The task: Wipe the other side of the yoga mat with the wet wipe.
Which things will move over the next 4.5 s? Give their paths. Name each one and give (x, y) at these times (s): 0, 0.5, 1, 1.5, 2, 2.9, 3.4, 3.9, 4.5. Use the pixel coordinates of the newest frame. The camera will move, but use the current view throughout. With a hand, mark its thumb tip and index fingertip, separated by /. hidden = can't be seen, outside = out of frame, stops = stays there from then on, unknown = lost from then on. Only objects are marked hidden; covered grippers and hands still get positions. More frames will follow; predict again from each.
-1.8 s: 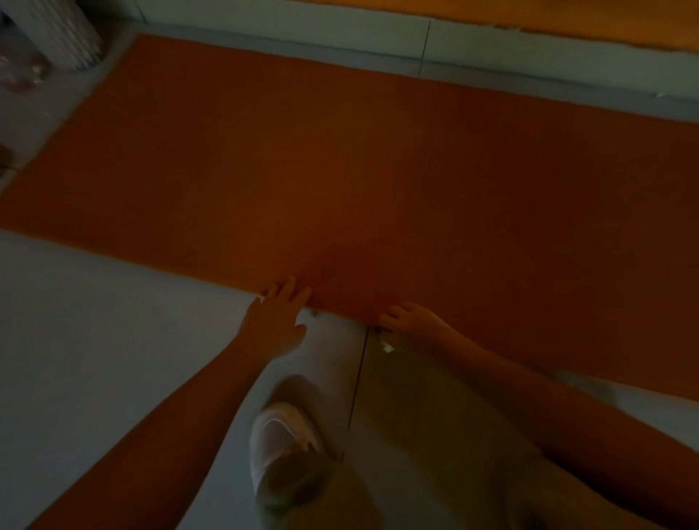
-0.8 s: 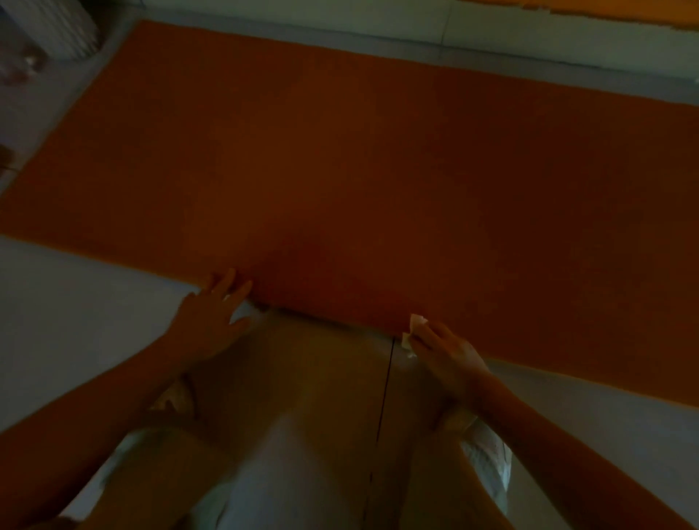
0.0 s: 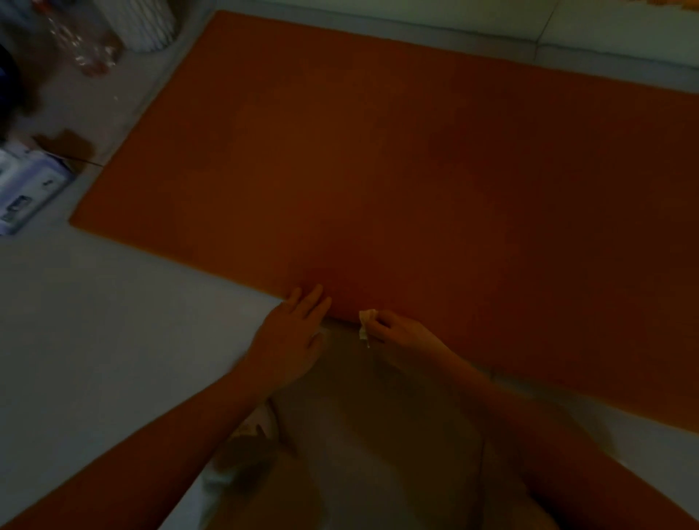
crumpled white wet wipe: (367, 323) (330, 312) (328, 319) (318, 315) (234, 292) (164, 262) (165, 260) (112, 245) (83, 237)
left hand: (327, 329)/(327, 293) (237, 306)/(258, 263) (238, 306)/(260, 265) (190, 272)/(190, 242) (161, 271)/(174, 245) (100, 263)/(110, 226) (88, 256)/(75, 215) (72, 269)/(71, 240) (66, 262)/(64, 236)
right hand: (367, 338)/(348, 311) (329, 337)/(319, 310) (333, 319)/(312, 302) (338, 361)/(322, 333) (254, 322)/(238, 298) (166, 278)/(160, 258) (148, 263)/(172, 261) (115, 260)/(120, 251) (92, 256)/(80, 238)

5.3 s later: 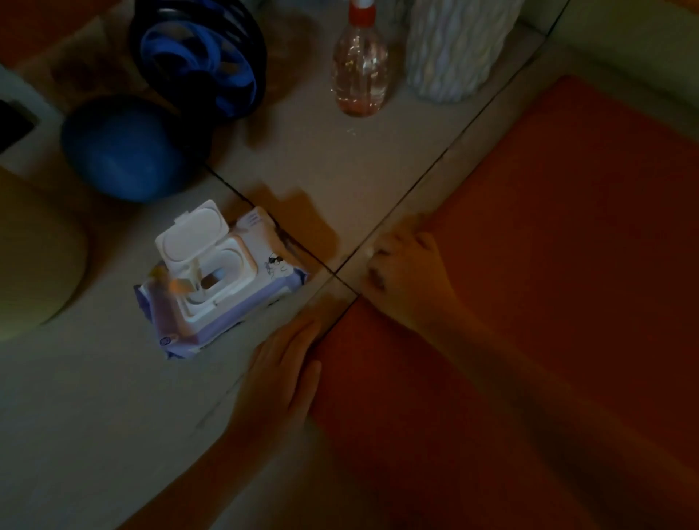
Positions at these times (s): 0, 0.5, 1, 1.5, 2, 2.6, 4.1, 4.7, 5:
crumpled white wet wipe: (376, 262) (439, 189) (456, 175) (497, 134) (498, 132) (511, 126) (619, 96) (625, 96) (620, 99)
left hand: (317, 356)/(317, 320) (372, 302)/(364, 277) (417, 212)/(406, 219) (418, 212)/(408, 216) (416, 220)/(404, 216) (468, 147)/(452, 147) (604, 92)/(585, 90) (582, 110)/(569, 98) (582, 110)/(568, 98)
right hand: (370, 266)/(381, 279) (449, 189)/(448, 198) (460, 178)/(455, 189) (508, 140)/(501, 147) (500, 136)/(498, 142) (512, 132)/(509, 130) (634, 96)/(623, 116) (639, 95)/(621, 110) (626, 98)/(618, 111)

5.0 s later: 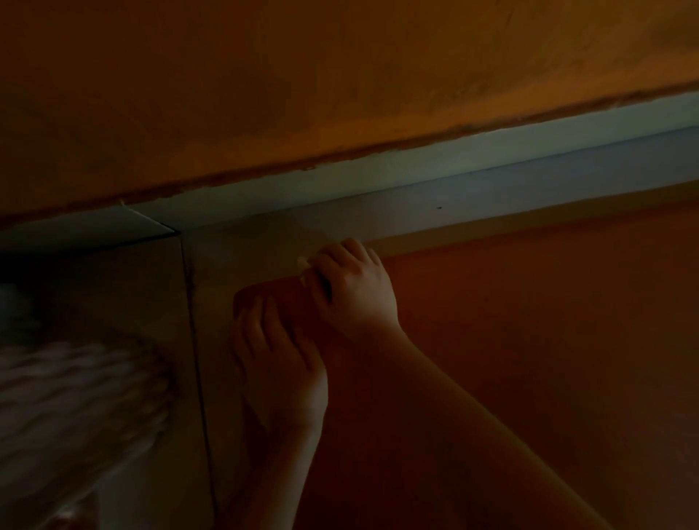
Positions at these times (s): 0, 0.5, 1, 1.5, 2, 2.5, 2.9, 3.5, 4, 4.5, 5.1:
crumpled white wet wipe: (305, 264) (308, 269) (423, 245) (446, 240) (558, 218) (562, 218) (664, 200) outside (694, 189) outside outside
left hand: (286, 325)/(262, 304) (293, 325)/(270, 301) (300, 320)/(275, 296) (415, 275)/(388, 255) (413, 280)/(381, 258) (519, 245)/(494, 240) (524, 245)/(495, 237) (541, 245)/(503, 235) (663, 188)/(636, 194) (683, 183)/(647, 198) (689, 182)/(643, 196)
right hand: (309, 267)/(316, 270) (316, 275)/(311, 275) (435, 248)/(426, 238) (457, 239)/(452, 245) (582, 221)/(564, 227) (580, 215)/(559, 226) (693, 203)/(673, 203) outside outside outside/(695, 196) outside

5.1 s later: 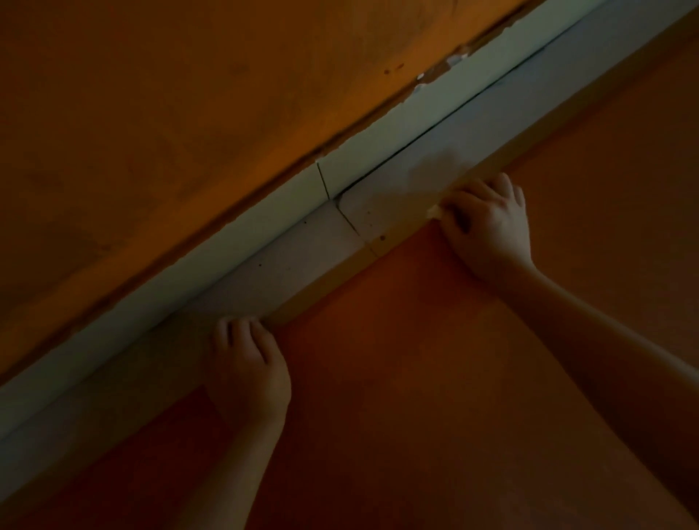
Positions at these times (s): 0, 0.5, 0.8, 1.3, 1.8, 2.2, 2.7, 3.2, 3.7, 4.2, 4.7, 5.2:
crumpled white wet wipe: (435, 213) (429, 213) (428, 213) (431, 214) (548, 130) (543, 134) (544, 132) (658, 51) (655, 52) (656, 51) outside outside
left hand: (250, 324)/(256, 329) (413, 221)/(408, 224) (417, 225)/(411, 230) (417, 227)/(405, 227) (419, 225)/(403, 231) (514, 121)/(495, 131) (518, 118)/(495, 130) (513, 124)/(493, 128) (628, 46)/(594, 55) (632, 51)/(600, 64) (638, 46)/(598, 58) (654, 31)/(618, 45)
right hand: (440, 205)/(446, 208) (439, 205)/(442, 209) (439, 206)/(443, 210) (443, 207)/(444, 212) (563, 115)/(554, 129) (558, 128)/(554, 129) (557, 121)/(549, 136) (681, 35)/(664, 51) (671, 39)/(661, 52) (673, 36)/(661, 54) outside outside

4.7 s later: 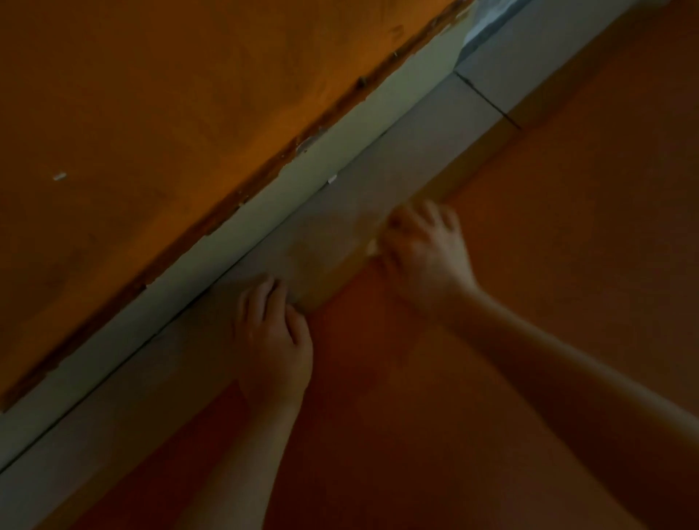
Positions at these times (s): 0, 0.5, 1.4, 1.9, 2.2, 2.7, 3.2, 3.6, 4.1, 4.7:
crumpled white wet wipe: (374, 248) (419, 210) (421, 210) (525, 112) (525, 113) (525, 110) (617, 31) (618, 28) (627, 20) (670, 0)
left hand: (284, 306)/(280, 287) (308, 280)/(302, 268) (390, 212)/(373, 210) (389, 214)/(369, 211) (428, 185)/(420, 173) (500, 120)/(474, 130) (499, 117)/(470, 123) (543, 88)/(520, 81) (593, 50)/(557, 65) (594, 47)/(557, 61)
right hand: (382, 247)/(387, 243) (428, 199)/(432, 204) (437, 197)/(436, 205) (545, 98)/(541, 110) (543, 97)/(540, 110) (542, 100)/(536, 120) (643, 13)/(629, 32) (640, 14)/(632, 29) (648, 2)/(629, 32) outside/(690, 17)

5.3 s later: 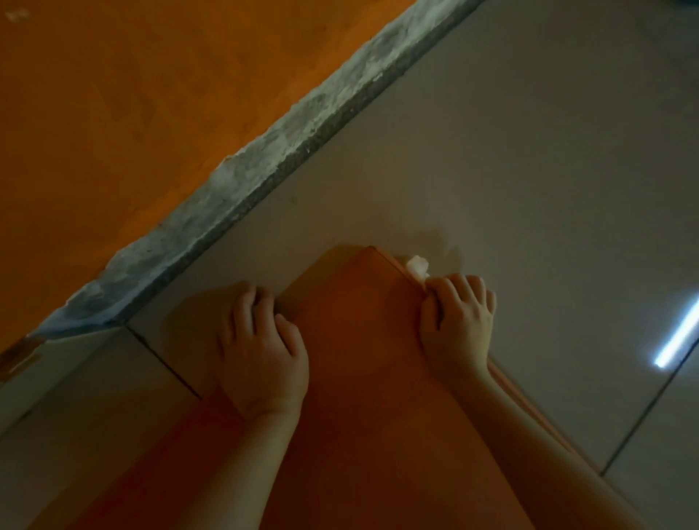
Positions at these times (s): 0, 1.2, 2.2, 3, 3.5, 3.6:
crumpled white wet wipe: (417, 268) (515, 370) (647, 511) outside outside outside
left hand: (272, 316)/(265, 300) (480, 482)/(448, 428) outside/(475, 492) outside outside outside
right hand: (435, 291)/(426, 290) (532, 388)/(512, 383) (670, 529)/(639, 518) outside outside outside

